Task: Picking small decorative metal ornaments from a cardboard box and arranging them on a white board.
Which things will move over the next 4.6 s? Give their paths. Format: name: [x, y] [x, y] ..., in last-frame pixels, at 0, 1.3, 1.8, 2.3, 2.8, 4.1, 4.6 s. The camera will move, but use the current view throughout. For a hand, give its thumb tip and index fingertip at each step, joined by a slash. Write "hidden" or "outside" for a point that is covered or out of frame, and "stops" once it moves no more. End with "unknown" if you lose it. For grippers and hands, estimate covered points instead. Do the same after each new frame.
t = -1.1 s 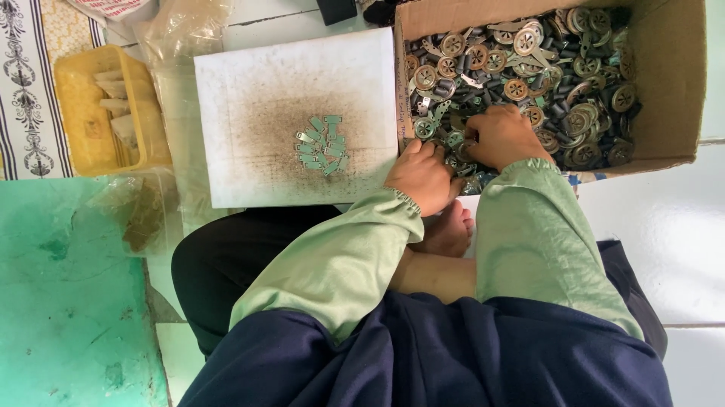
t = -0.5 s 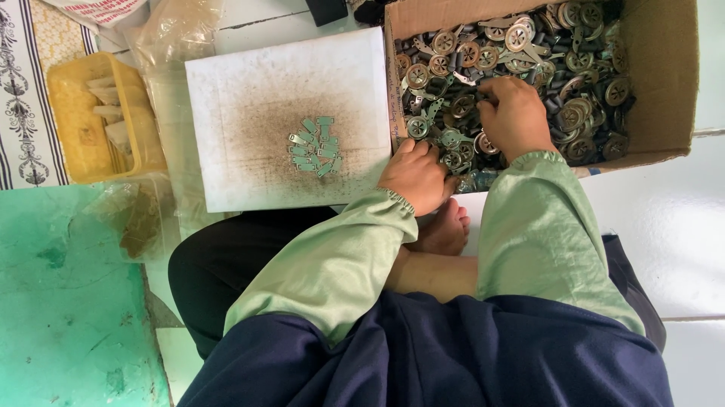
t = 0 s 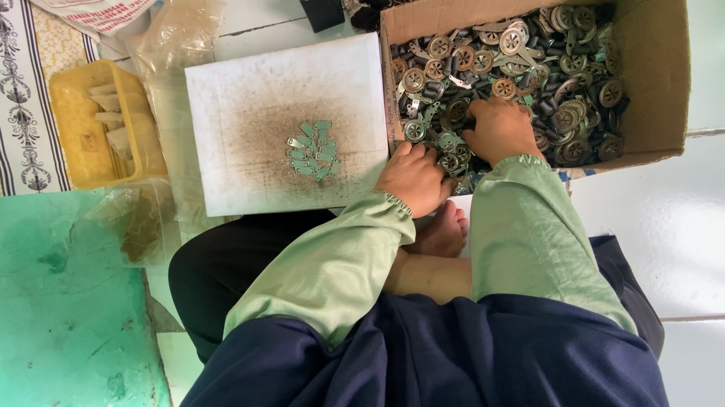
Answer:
left hand: [452, 180]/[433, 177] [454, 182]/[432, 181] [453, 182]/[433, 183] [452, 179]/[432, 182] [453, 183]/[433, 180] [299, 182]/[295, 183] [306, 168]/[299, 161]
right hand: [469, 133]/[474, 116] [480, 118]/[470, 100] [496, 94]/[494, 85] [483, 101]/[500, 86] [491, 98]/[489, 93] [348, 168]/[344, 152] [344, 159]/[340, 152]

